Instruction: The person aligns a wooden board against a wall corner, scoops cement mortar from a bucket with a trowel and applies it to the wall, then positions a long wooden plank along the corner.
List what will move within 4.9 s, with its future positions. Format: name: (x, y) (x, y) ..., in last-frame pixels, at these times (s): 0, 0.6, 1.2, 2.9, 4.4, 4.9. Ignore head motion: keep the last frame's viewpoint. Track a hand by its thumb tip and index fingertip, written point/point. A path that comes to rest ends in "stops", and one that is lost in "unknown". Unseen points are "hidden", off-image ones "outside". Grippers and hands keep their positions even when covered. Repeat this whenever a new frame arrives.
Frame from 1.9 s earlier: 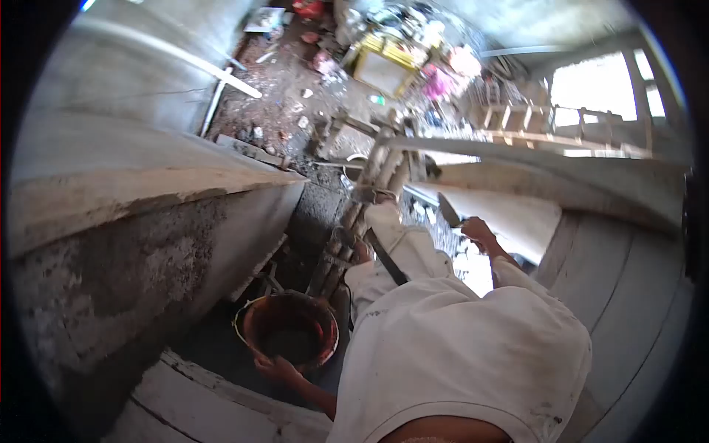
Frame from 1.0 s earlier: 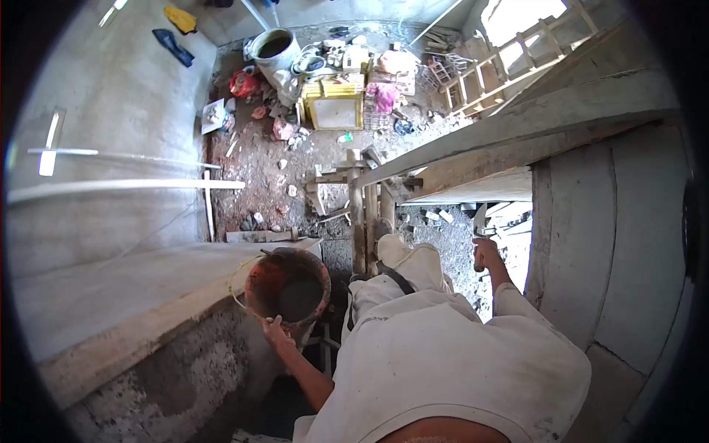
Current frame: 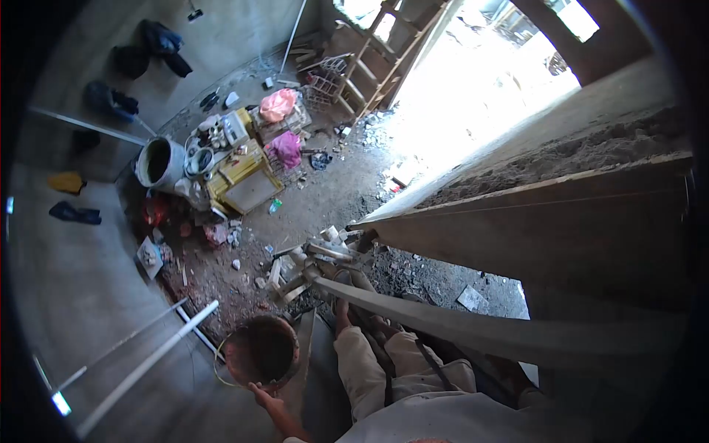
reddish mortar bucket: (260, 351) (244, 358) (357, 168) hidden hidden hidden
pointed metal trowel: (473, 314) (465, 325) hidden (457, 358) (453, 348) (455, 352)
left hand: (248, 380)/(258, 381) (231, 363)/(234, 366) (369, 165)/(361, 161) (333, 373)/(329, 366) (308, 347)/(303, 336) (316, 341)/(301, 329)
right hand: (487, 371)/(485, 362) (462, 386)/(462, 377) (456, 388)/(457, 380) (457, 383)/(459, 379) (453, 375)/(453, 372) (451, 385)/(453, 379)

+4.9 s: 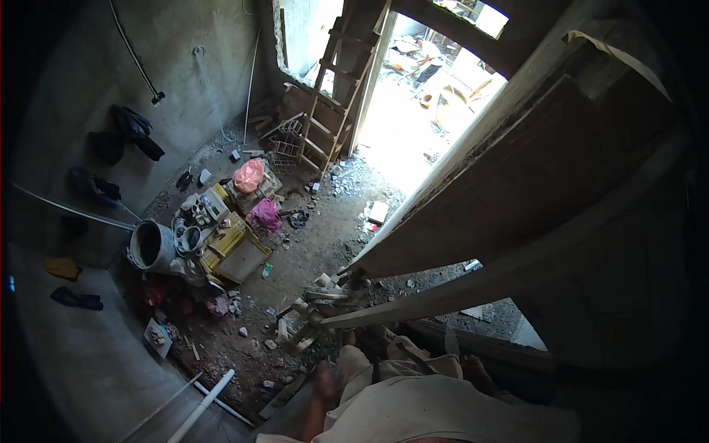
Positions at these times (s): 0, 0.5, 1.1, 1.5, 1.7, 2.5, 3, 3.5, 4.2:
pointed metal trowel: (451, 341) (435, 329) (431, 322) (428, 317) (420, 320) (441, 308) (433, 323) (396, 325) (407, 315)
long wooden plank: (487, 281) (487, 281) (487, 281) (487, 281) (487, 281) (484, 273) (437, 345) outside outside
left hand: (332, 366)/(318, 361) (258, 320)/(247, 319) (330, 329)/(319, 321) (286, 333)/(278, 329) (306, 338)/(298, 333) (445, 313)/(415, 290) (407, 356)/(371, 348) (320, 426)/(284, 434) outside
right hand: (457, 368)/(458, 363) (442, 356)/(444, 347) (440, 354)/(440, 343) (441, 353)/(440, 340) (442, 351)/(438, 338) (467, 326)/(463, 324) (456, 338)/(455, 334) (418, 335)/(417, 327) (426, 319)/(425, 313)

